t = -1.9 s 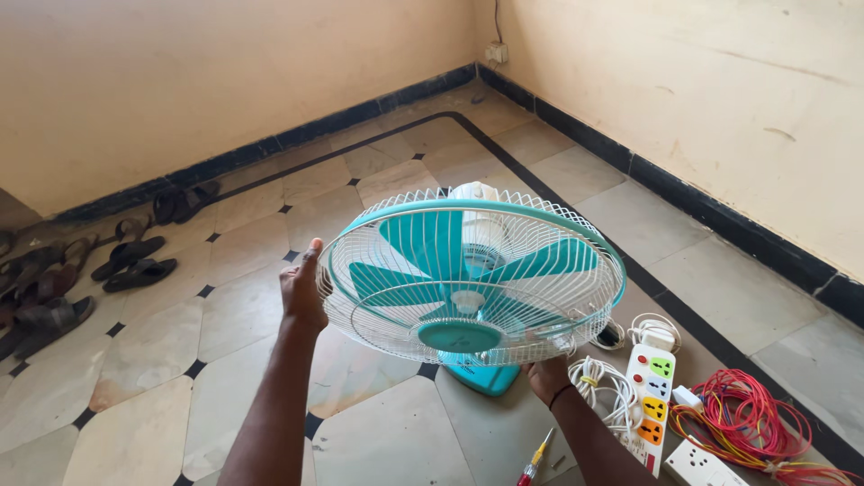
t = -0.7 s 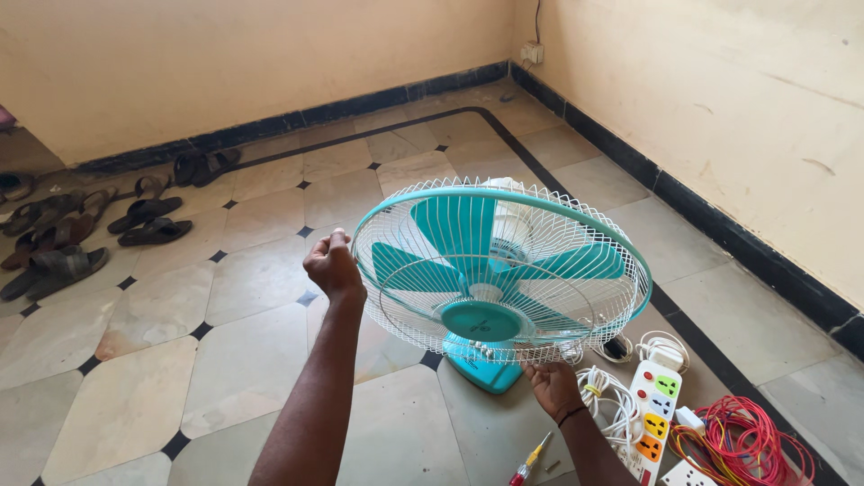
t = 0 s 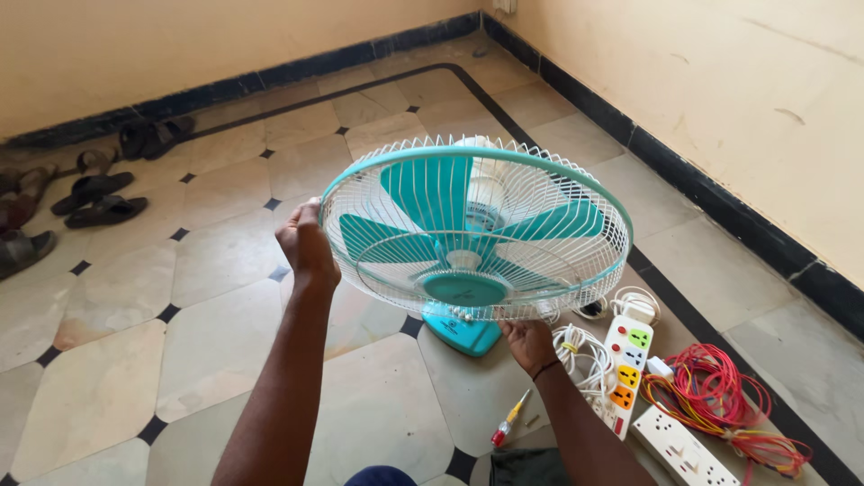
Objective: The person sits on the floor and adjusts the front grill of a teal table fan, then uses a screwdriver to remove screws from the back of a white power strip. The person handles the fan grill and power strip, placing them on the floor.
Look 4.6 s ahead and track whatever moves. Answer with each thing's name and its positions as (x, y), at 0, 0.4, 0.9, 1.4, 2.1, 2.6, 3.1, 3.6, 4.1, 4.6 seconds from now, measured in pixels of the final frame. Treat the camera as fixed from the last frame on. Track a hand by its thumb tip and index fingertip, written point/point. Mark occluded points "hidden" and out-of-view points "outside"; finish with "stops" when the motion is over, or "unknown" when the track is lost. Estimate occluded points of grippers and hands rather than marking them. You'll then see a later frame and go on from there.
left hand: (312, 200)/(325, 201) (310, 202)/(328, 213) (296, 206)/(327, 206) (300, 200)/(329, 201) (305, 197)/(329, 195) (307, 198)/(328, 199) (307, 202)/(326, 202) (303, 206)/(322, 199) (313, 195)/(327, 185) (318, 194)/(329, 183)
right hand: (517, 323)/(510, 312) (517, 312)/(514, 297) (519, 314)/(511, 306) (518, 309)/(512, 300) (511, 312)/(509, 303) (512, 314)/(507, 299) (510, 316)/(510, 297) (514, 315)/(510, 297) (519, 311)/(511, 306) (569, 287)/(521, 282)

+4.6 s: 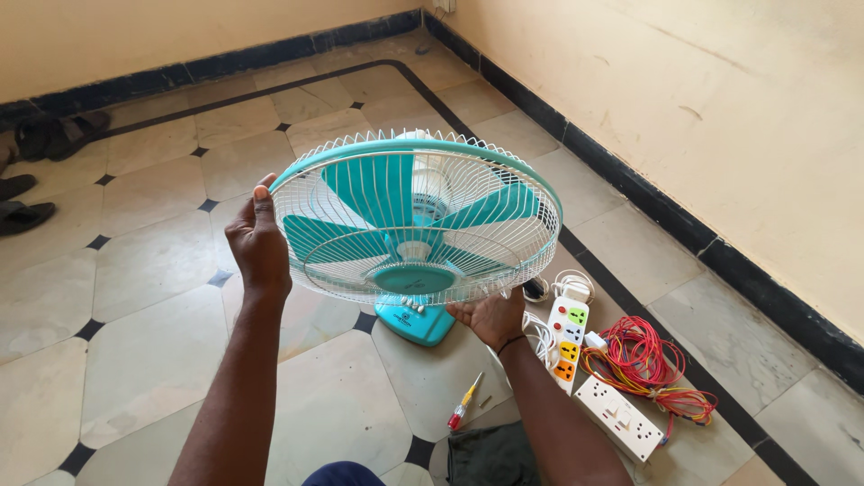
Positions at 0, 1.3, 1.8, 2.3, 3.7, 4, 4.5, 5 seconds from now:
white wire front fan grill: (413, 252) (440, 256) (441, 257) (447, 261) (458, 257) (451, 259) (455, 261) (468, 259)
teal plastic rim ring: (414, 213) (424, 221) stops
left hand: (262, 190)/(274, 179) (334, 181)/(360, 156) (380, 160)/(361, 153) (385, 184)/(379, 140) (383, 158)/(378, 144) (378, 156)/(374, 142) (394, 168)/(385, 140) (403, 155)/(409, 142)
right hand: (516, 272)/(472, 271) (523, 274)/(483, 274) (520, 272)/(483, 279) (522, 271)/(479, 272) (528, 271)/(488, 276) (526, 262)/(486, 262) (527, 257)/(486, 262) (531, 254)/(484, 257)

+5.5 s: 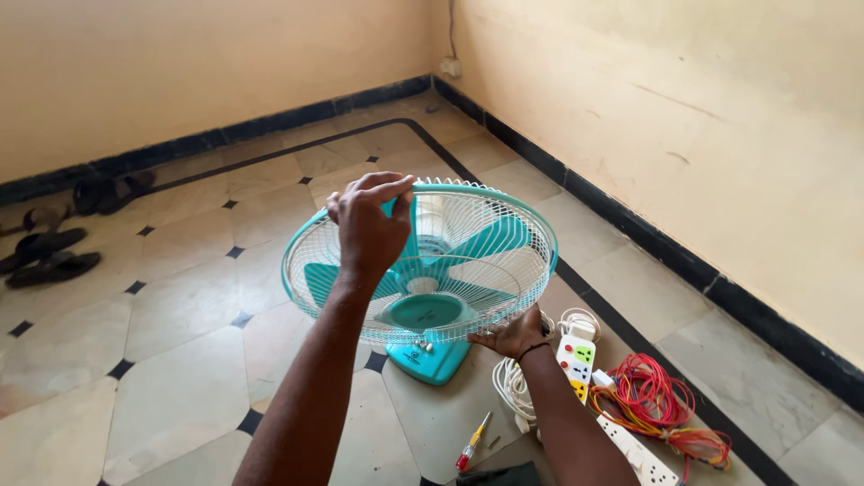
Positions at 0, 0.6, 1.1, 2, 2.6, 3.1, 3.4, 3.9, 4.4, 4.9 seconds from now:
white wire front fan grill: (421, 289) (420, 310) (410, 352) (278, 448) (282, 430) stops
teal plastic rim ring: (420, 261) (419, 265) (431, 265) (454, 277) (439, 261) (408, 278) (427, 283) (472, 244) (415, 275) (256, 313)
left hand: (406, 194)/(412, 183) (407, 204)/(411, 187) (411, 245)/(414, 226) (378, 194)/(398, 178) (377, 202)/(397, 182) (374, 187)/(395, 177) (306, 224)/(296, 183) (315, 388)/(327, 385) (284, 465)/(296, 455) (241, 479)/(253, 471)
right hand: (530, 289)/(493, 296) (527, 291)/(489, 300) (536, 313)/(481, 311) (387, 427)/(368, 437) (445, 424)/(444, 421) (491, 259)/(510, 208) (555, 205)/(539, 189) (632, 276)/(615, 262) (557, 328)/(541, 307) (488, 402)/(481, 393)

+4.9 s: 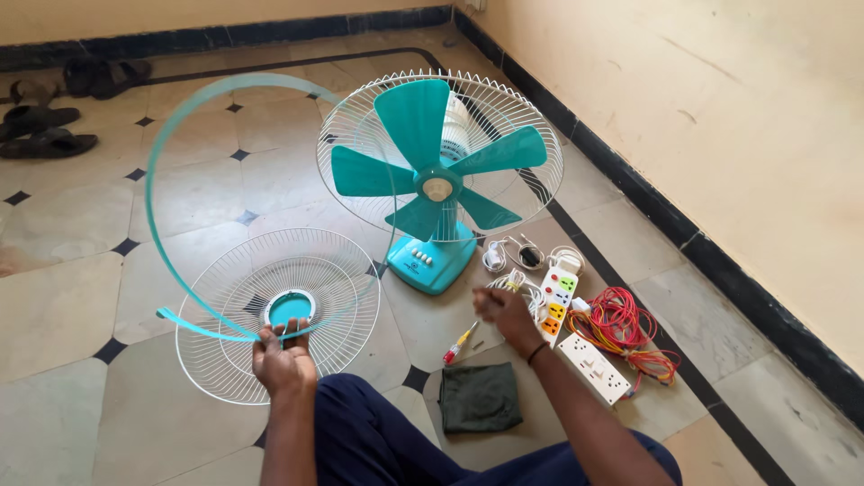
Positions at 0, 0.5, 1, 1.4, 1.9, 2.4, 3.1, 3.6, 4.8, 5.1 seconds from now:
teal plastic rim ring: (270, 207) (302, 313) (296, 310) (275, 287) stops
red and yellow screwdriver: (460, 343) (460, 343) (459, 338) (494, 263) (555, 236) (563, 254) (623, 254) (611, 263) (512, 302) (501, 302)
white power strip with colorful sockets: (553, 305) (553, 305) (553, 305) (553, 305) (553, 305) (553, 305) (553, 305) (575, 278) (471, 250) (460, 243)
left hand: (259, 333)/(269, 329) (270, 368)/(275, 369) (290, 356)/(246, 381) (414, 338)/(404, 326) (467, 381)/(454, 363) (463, 379)/(456, 371) (559, 354)/(525, 314) (550, 336)/(512, 306) (425, 311)/(446, 311) (418, 307)/(449, 304)
right hand: (480, 298)/(474, 293) (461, 359)/(458, 333) (455, 362)/(455, 353) (519, 264)/(513, 265) (573, 257)/(562, 256) (604, 250)/(582, 245) (668, 254)/(642, 247) (649, 263)/(624, 260) (526, 312)/(524, 298) (513, 314)/(515, 300)

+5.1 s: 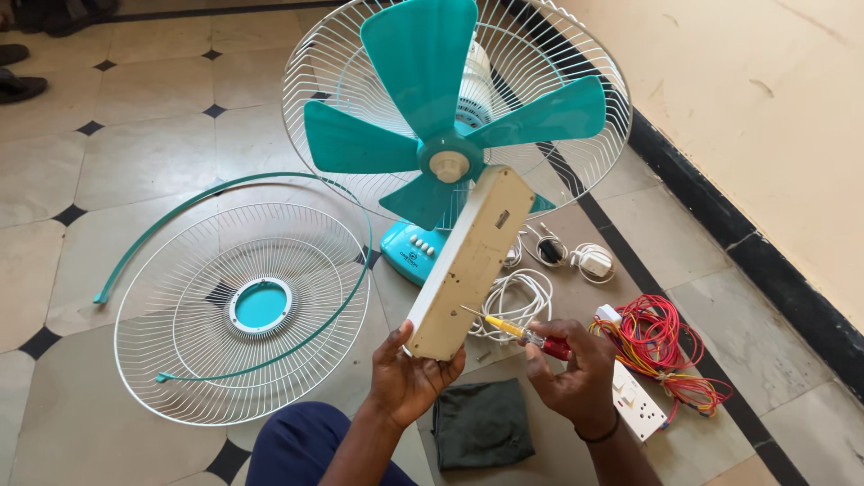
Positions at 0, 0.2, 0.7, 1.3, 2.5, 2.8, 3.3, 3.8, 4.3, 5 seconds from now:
red and yellow screwdriver: (517, 331) (518, 319) (520, 321) (517, 324) (530, 284) (535, 256) (512, 247) (508, 258) (502, 269) (468, 366)
white power strip with colorful sockets: (468, 263) (487, 264) (522, 265) (518, 265) (529, 366) (522, 404) (486, 421) (487, 468) outside outside
left hand: (404, 322)/(446, 317) (404, 323)/(458, 327) (407, 329)/(460, 336) (416, 340)/(456, 334) (444, 296)/(465, 324) (444, 257)/(455, 287) (413, 263)/(446, 294) (410, 285)/(452, 308) (413, 302)/(455, 330) (403, 317)/(456, 345)
right hand: (532, 346)/(536, 326) (528, 339)/(543, 318) (529, 341)/(543, 314) (526, 342)/(547, 330) (523, 289)/(540, 280) (539, 259)/(543, 245) (519, 238)/(548, 234) (512, 240)/(553, 242) (486, 272)/(525, 260) (484, 367)/(500, 343)

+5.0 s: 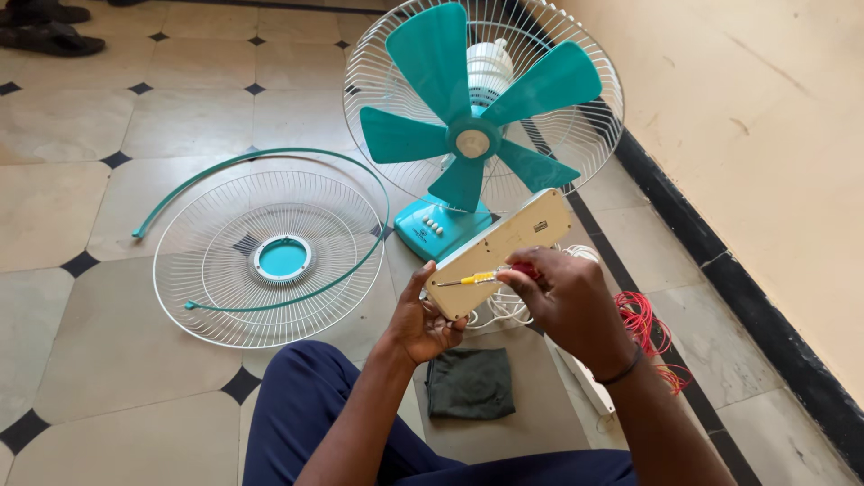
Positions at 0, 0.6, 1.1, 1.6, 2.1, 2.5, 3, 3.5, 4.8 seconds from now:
red and yellow screwdriver: (486, 277) (462, 280) (459, 279) (455, 282) (447, 279) (462, 269) (479, 303) (470, 310) (466, 295)
white power strip with colorful sockets: (497, 254) (496, 256) (495, 252) (492, 253) (485, 252) (479, 248) (482, 244) (484, 247) (468, 251)
left hand: (425, 262)/(465, 293) (428, 264)/(465, 298) (425, 264)/(462, 294) (424, 263)/(460, 293) (417, 263)/(452, 294) (411, 262)/(452, 290) (409, 262)/(454, 286) (410, 263)/(451, 286) (404, 272)/(447, 288)
right hand: (499, 275)/(512, 263) (466, 295)/(471, 269) (445, 287)/(477, 274) (443, 287)/(483, 286) (436, 287)/(458, 280) (463, 262)/(496, 286) (478, 296)/(512, 310) (461, 322)/(493, 318) (464, 301)/(463, 280)

